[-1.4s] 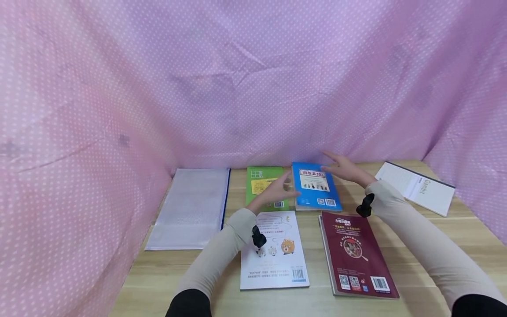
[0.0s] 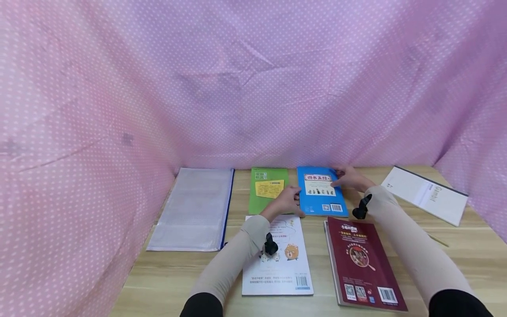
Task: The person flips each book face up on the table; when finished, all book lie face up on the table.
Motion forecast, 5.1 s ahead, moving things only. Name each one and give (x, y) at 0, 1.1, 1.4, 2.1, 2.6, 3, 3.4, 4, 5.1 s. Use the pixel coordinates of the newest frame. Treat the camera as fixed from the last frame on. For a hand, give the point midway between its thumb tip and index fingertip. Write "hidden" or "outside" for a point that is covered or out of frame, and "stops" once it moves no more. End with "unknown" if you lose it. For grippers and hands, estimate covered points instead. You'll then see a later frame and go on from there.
blue book: (322, 191) (322, 191) (322, 191) (322, 191) (321, 189) (322, 188) (323, 188) (322, 184) (317, 179)
right hand: (330, 175) (331, 177) (331, 176) (331, 175) (332, 173) (335, 169) (338, 165) (333, 156) (319, 151)

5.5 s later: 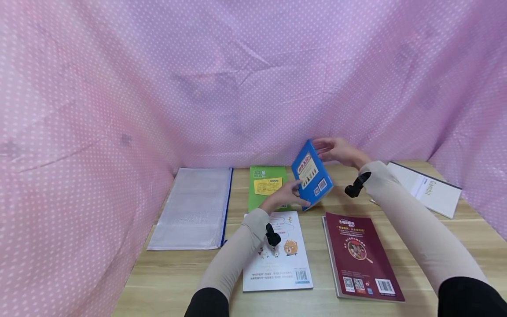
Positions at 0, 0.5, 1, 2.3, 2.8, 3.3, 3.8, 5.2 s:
blue book: (312, 175) (306, 174) (298, 175) (290, 181) (290, 182) (295, 184) (305, 185) (321, 186)
left hand: (307, 192) (307, 174) (297, 167) (276, 178) (274, 182) (278, 186) (286, 190) (302, 192)
right hand: (316, 150) (309, 153) (299, 160) (295, 175) (298, 177) (305, 179) (315, 179) (332, 179)

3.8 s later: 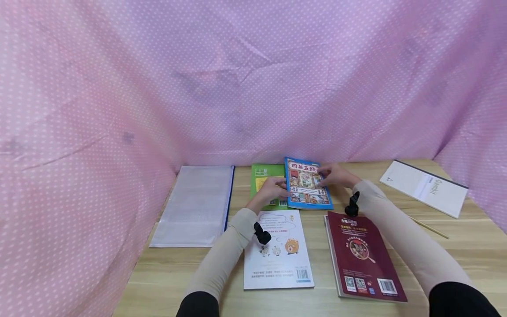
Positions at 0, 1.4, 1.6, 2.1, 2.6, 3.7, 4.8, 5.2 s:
blue book: (307, 183) (323, 184) stops
left hand: (288, 188) (304, 190) (305, 190) (308, 190) (307, 189) (307, 190) (273, 176) (261, 177)
right hand: (318, 178) (335, 177) (335, 178) (338, 177) (338, 176) (337, 176) (320, 168) (305, 168)

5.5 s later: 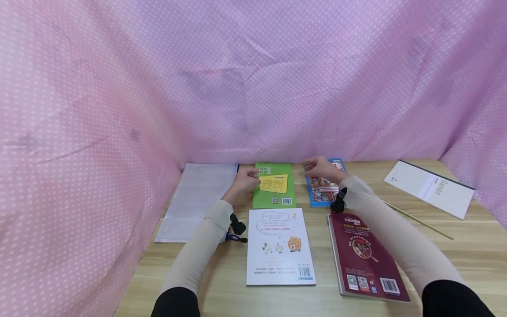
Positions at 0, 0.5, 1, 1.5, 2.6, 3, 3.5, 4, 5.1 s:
left hand: (257, 177) (253, 184) (254, 189) stops
right hand: (302, 169) (296, 174) (293, 176) (290, 178) (289, 176) (287, 177) (287, 175) (288, 172) (292, 167)

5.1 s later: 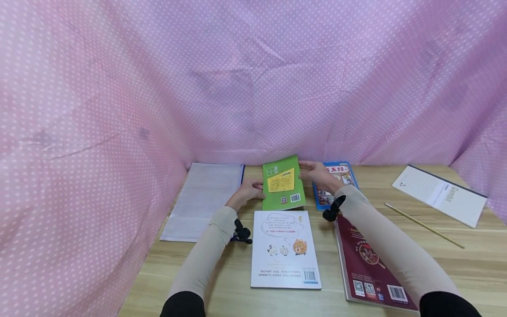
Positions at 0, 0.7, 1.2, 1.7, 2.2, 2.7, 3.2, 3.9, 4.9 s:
green book: (283, 183) (282, 180) (285, 178) (285, 176) (282, 175) (275, 176) (270, 176) (264, 179) (268, 182)
left hand: (263, 190) (265, 190) (273, 190) (276, 190) (279, 177) (271, 166) (264, 165) (253, 165) (251, 174)
right hand: (298, 169) (297, 164) (296, 159) (290, 160) (285, 164) (276, 169) (270, 175) (267, 181) (276, 187)

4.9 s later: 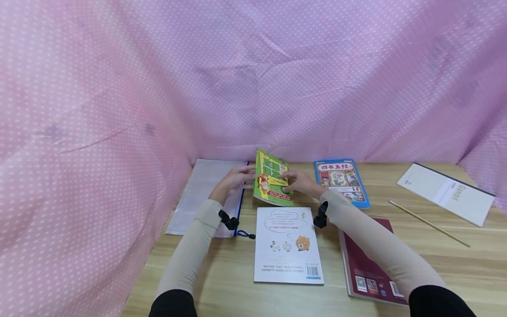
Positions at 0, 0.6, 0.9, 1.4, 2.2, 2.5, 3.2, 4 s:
green book: (273, 179) (280, 181) (283, 182) stops
left hand: (255, 171) (260, 177) (262, 179) (264, 180) (264, 181) (265, 181) (266, 181) (262, 188)
right hand: (280, 183) (289, 185) (292, 186) (295, 187) (294, 185) (294, 185) (296, 184) (300, 179)

